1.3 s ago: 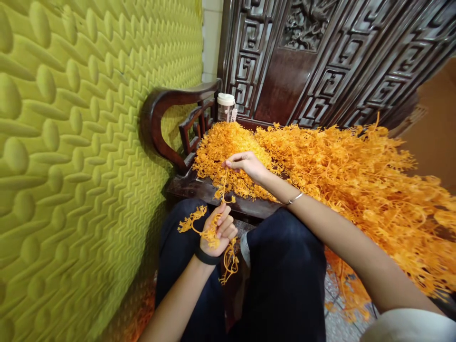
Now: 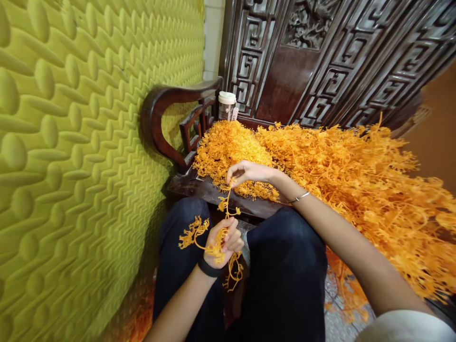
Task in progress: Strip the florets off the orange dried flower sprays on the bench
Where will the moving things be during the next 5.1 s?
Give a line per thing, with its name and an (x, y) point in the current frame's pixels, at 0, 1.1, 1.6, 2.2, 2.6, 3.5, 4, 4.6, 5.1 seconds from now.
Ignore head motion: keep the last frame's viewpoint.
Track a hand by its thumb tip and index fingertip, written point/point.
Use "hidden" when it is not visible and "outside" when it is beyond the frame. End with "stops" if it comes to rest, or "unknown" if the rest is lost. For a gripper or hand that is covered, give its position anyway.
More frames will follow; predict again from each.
orange flower spray: (220, 237) (211, 220) (207, 215) (207, 205) (242, 253) (232, 184) (232, 186) stops
left hand: (234, 221)/(224, 240) (220, 201)/(211, 219) (218, 196)/(209, 214) (216, 188)/(208, 204) (263, 247)/(242, 252) (253, 190)/(248, 194) (252, 186)/(239, 190) unknown
right hand: (231, 189)/(229, 186) (220, 158)/(226, 162) (219, 150)/(224, 159) (218, 141)/(219, 150) (267, 129)/(266, 131) (255, 150)/(241, 161) (249, 179)/(250, 179) (264, 148)/(260, 150) (262, 144)/(258, 143)

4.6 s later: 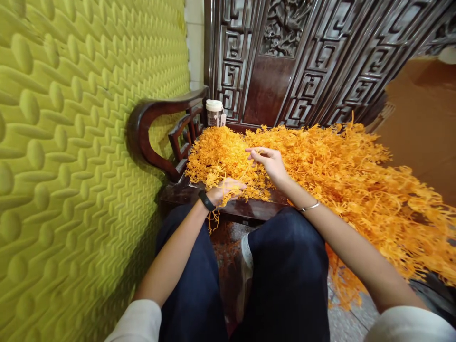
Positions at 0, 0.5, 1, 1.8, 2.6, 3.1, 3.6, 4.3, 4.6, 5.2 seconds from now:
orange flower spray: (227, 193) (224, 192) (222, 191) (214, 186) (211, 200) (214, 198) (217, 202) (228, 194) (235, 206) (234, 212)
right hand: (249, 151)/(247, 154) (248, 148)/(244, 147) (240, 140)/(236, 141) (221, 134)/(219, 137) (239, 126)/(240, 120) (226, 140)/(222, 138) (204, 168)/(204, 176) (231, 148)/(234, 151) (263, 129)/(261, 131) (236, 150)/(232, 141)

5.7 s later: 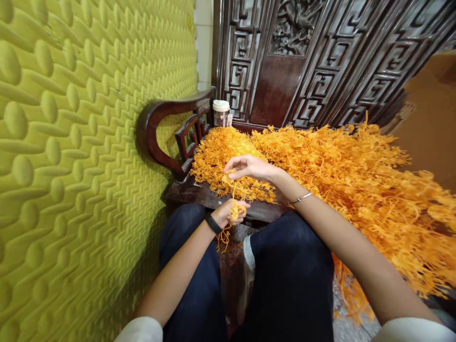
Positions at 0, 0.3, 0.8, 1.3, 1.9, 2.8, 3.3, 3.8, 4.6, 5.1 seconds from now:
orange flower spray: (235, 209) (234, 198) (234, 190) (244, 219) (240, 214) (235, 204) (239, 218) (234, 221) (222, 214) (214, 204)
left hand: (250, 206)/(237, 212) (244, 199)/(233, 207) (237, 193)/(233, 199) (251, 215)/(242, 222) (250, 211)/(237, 218) (247, 204)/(234, 213) (250, 212)/(236, 220) (249, 212)/(237, 221) (240, 202)/(225, 216) (230, 197)/(218, 212)
right hand: (230, 178)/(225, 174) (235, 158)/(236, 156) (236, 146)/(240, 147) (262, 125)/(262, 124) (242, 140)/(245, 138) (226, 161)/(232, 165) (249, 127)/(248, 137) (252, 137)/(253, 139) (220, 206)/(202, 191) (207, 171)/(210, 172)

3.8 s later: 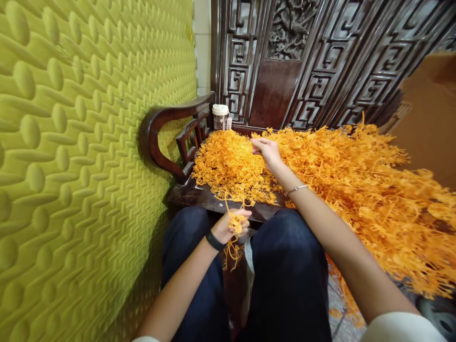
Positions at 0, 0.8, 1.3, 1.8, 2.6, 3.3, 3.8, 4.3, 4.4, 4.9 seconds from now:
orange flower spray: (235, 223) (223, 216) (214, 207) (241, 242) (215, 214) (215, 204) (217, 195) (223, 212) (223, 212) (218, 209)
left hand: (250, 213)/(237, 223) (240, 204)/(226, 218) (230, 199)/(218, 215) (259, 234)/(243, 237) (230, 200)/(219, 217) (221, 196)/(217, 211) (221, 192)/(216, 206) (237, 201)/(225, 218) (235, 201)/(225, 219) (227, 198)/(224, 216)
right hand: (251, 140)/(252, 141) (220, 208)/(203, 193) (207, 174)/(210, 175) (265, 126)/(260, 126) (226, 162)/(225, 164) (208, 189)/(215, 194) (218, 163)/(223, 169) (247, 146)/(249, 148) (246, 147)/(246, 147) (222, 202)/(217, 197)

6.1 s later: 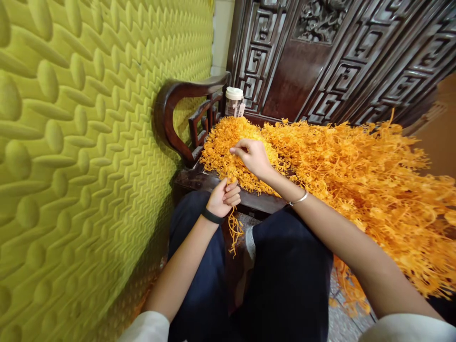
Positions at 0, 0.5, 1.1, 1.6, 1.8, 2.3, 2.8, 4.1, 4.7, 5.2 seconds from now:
orange flower spray: (231, 182) (225, 183) (228, 193) (223, 195) (224, 195) (232, 189) (235, 199) (228, 196) (227, 194) (224, 191)
left hand: (228, 177)/(225, 191) (230, 180)/(223, 196) (236, 187)/(227, 204) (235, 186)/(228, 203) (235, 185)/(228, 203) (235, 188)/(230, 204) (239, 190)/(233, 207) (231, 183)/(224, 200) (230, 178)/(223, 196) (228, 175)/(221, 192)
right hand: (228, 146)/(233, 156) (253, 122)/(251, 130) (235, 140)/(233, 138) (224, 192)/(218, 192) (229, 203)/(219, 195) (235, 164)/(241, 166) (256, 133)/(260, 122) (233, 158)/(240, 165) (236, 149)/(239, 158) (234, 145)/(235, 155)

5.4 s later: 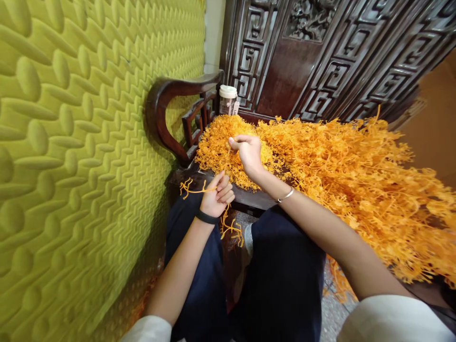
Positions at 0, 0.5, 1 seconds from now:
orange flower spray: (219, 188) (218, 217) (216, 220)
left hand: (225, 178)/(217, 196) (225, 197)/(221, 222) (199, 194)/(215, 204)
right hand: (242, 127)/(239, 137) (252, 125)/(253, 117) (247, 134)/(252, 118)

